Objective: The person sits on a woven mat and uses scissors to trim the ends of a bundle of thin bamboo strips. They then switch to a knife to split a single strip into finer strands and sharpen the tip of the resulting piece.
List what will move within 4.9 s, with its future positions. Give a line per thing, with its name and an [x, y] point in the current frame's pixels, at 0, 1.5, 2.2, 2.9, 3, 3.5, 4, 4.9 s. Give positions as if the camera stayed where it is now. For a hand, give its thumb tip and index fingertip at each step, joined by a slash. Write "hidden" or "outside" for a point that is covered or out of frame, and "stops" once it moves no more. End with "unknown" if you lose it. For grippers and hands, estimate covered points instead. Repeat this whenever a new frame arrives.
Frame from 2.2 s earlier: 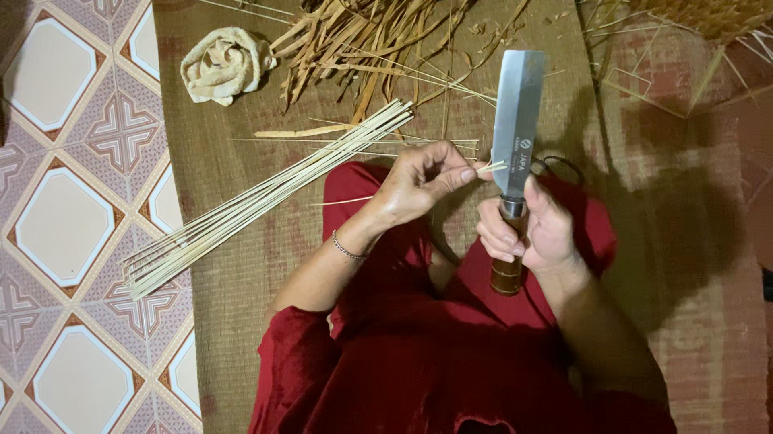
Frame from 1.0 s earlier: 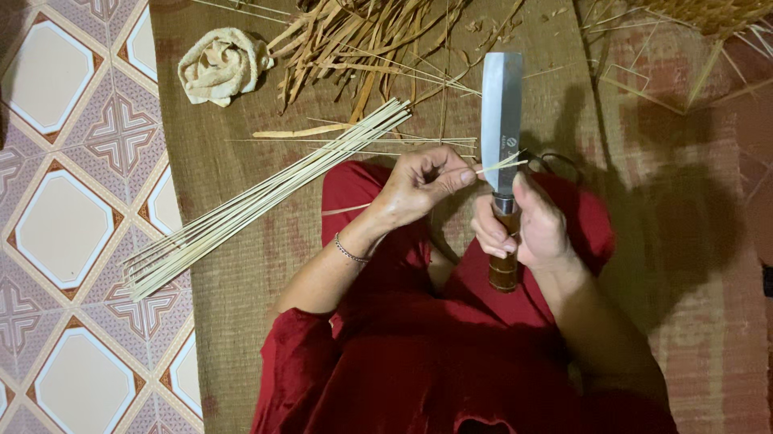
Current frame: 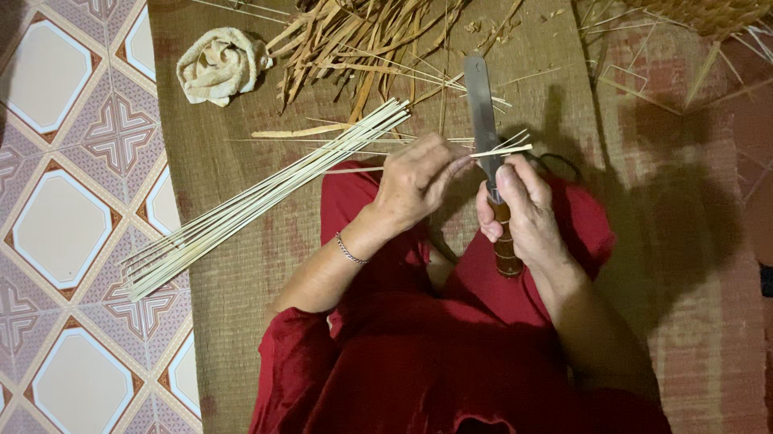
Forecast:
broad knife with wooden handle: [493, 166] [628, 126] [637, 138] [632, 140] [630, 140] [631, 135] [626, 136] [553, 146]
thin bamboo strip: [429, 160] [450, 40] stops
thin bamboo strip: [442, 118] [444, 135] [444, 136] [448, 146] [457, 147] [481, 163] [404, 111] [421, 138]
left hand: [466, 164]/[459, 158] [444, 122]/[443, 118] [453, 117]/[446, 119] [447, 126]/[454, 130] [449, 122]/[456, 127] [461, 137]/[473, 145] [378, 107]/[392, 107] [450, 152]/[450, 158]
right hand: [506, 169]/[487, 174] [650, 129]/[610, 112] [662, 141]/[623, 127] [656, 139]/[616, 126] [652, 137]/[615, 123] [652, 135]/[615, 118] [644, 145]/[596, 110] [576, 151]/[529, 128]

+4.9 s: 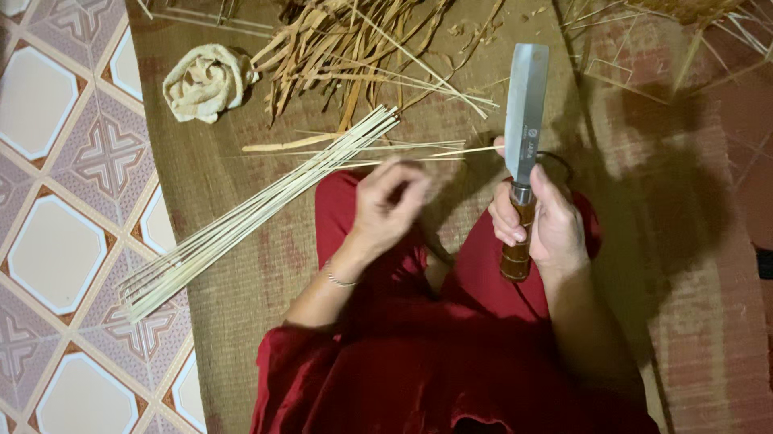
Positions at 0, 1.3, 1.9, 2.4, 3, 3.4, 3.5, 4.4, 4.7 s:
broad knife with wooden handle: [522, 163] [521, 191] [519, 193] [517, 192] [513, 192] [513, 186] [513, 186] [512, 182] [507, 180]
thin bamboo strip: [393, 160] [398, 161] [398, 163] [399, 163] [392, 161] [389, 155] [390, 155] [411, 178] [409, 182]
left hand: [422, 173]/[423, 178] [480, 179]/[480, 171] [479, 180]/[479, 172] [479, 180]/[479, 173] [478, 179]/[475, 175] [479, 182]/[477, 174] [480, 182]/[477, 174] [478, 176]/[467, 176] [479, 173]/[467, 174]
right hand: [544, 167]/[497, 146] [543, 200]/[492, 170] [544, 203]/[490, 174] [541, 203]/[489, 174] [537, 203]/[487, 174] [538, 203]/[491, 175] [538, 201]/[492, 176] [537, 192]/[482, 171] [532, 194]/[484, 171]

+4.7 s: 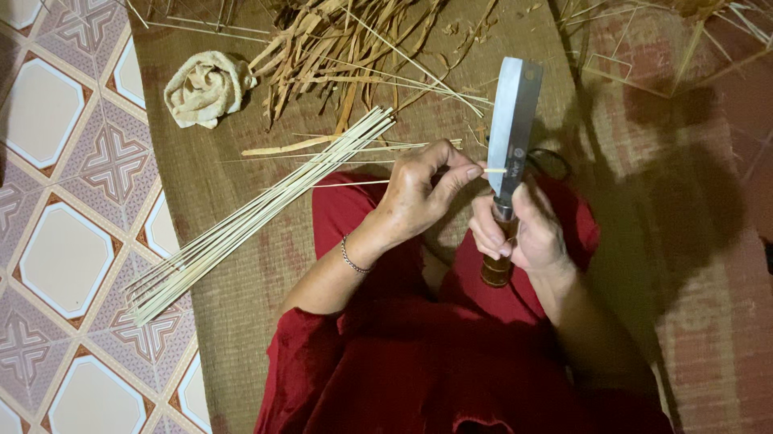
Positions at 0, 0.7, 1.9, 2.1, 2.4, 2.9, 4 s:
broad knife with wooden handle: [506, 175] [502, 176] [495, 181] [495, 178] [490, 177] [509, 175] [500, 206]
thin bamboo strip: [408, 180] [404, 178] [401, 181] [403, 183] [403, 183] [405, 178] [416, 199]
left hand: [478, 169]/[466, 170] [463, 168]/[454, 172] [459, 174]/[448, 182] [462, 172]/[448, 183] [465, 173]/[446, 189] [463, 173]/[454, 182] [453, 222]/[453, 213]
right hand: [531, 188]/[482, 167] [528, 179]/[476, 172] [515, 179]/[475, 183] [517, 179]/[478, 184] [515, 176]/[477, 195] [533, 177]/[479, 180] [532, 233]/[466, 223]

